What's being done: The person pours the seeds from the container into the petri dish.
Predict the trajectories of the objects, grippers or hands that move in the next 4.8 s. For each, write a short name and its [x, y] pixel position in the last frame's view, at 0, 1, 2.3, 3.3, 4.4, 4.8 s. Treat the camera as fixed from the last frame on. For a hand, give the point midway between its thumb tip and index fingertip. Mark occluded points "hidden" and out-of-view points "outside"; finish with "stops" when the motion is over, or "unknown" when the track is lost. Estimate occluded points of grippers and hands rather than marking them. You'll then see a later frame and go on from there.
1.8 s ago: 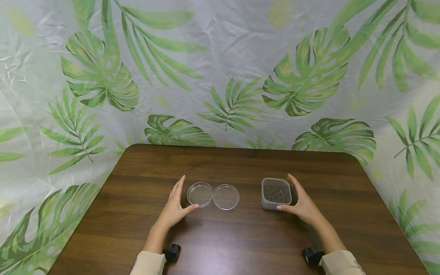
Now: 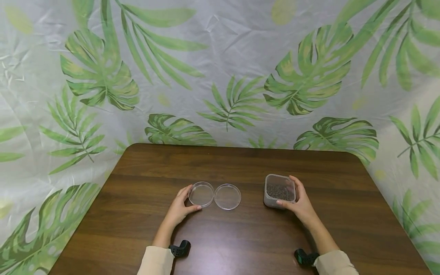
square clear plastic seed container: [280, 191] [260, 183] [227, 175] [219, 179] [215, 180] [214, 180]
right hand: [286, 187] [265, 179] [231, 174] [220, 179] [215, 181] [213, 181]

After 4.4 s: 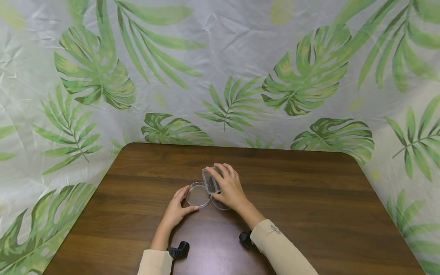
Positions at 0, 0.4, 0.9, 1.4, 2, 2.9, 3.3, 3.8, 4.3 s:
square clear plastic seed container: [212, 180] [211, 180] [211, 180] [211, 180] [211, 181] [214, 180] [217, 179] [218, 175] [224, 174]
right hand: [212, 181] [210, 181] [210, 182] [210, 182] [211, 182] [216, 181] [220, 177] [223, 174] [229, 171]

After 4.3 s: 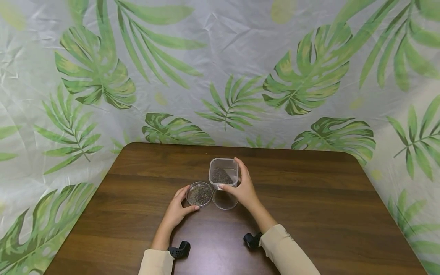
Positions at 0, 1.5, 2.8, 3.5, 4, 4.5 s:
square clear plastic seed container: [224, 173] [258, 177] [273, 182] stops
right hand: [230, 170] [265, 175] [281, 180] [286, 179] [286, 177] [280, 176]

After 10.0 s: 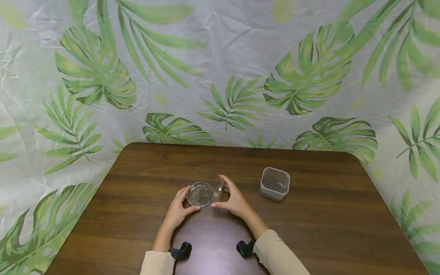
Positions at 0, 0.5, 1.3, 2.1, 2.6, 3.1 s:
clear round petri dish lid: [218, 192] [215, 192] [212, 191] [205, 193] [202, 195] [202, 195]
right hand: [219, 188] [217, 188] [213, 188] [209, 191] stops

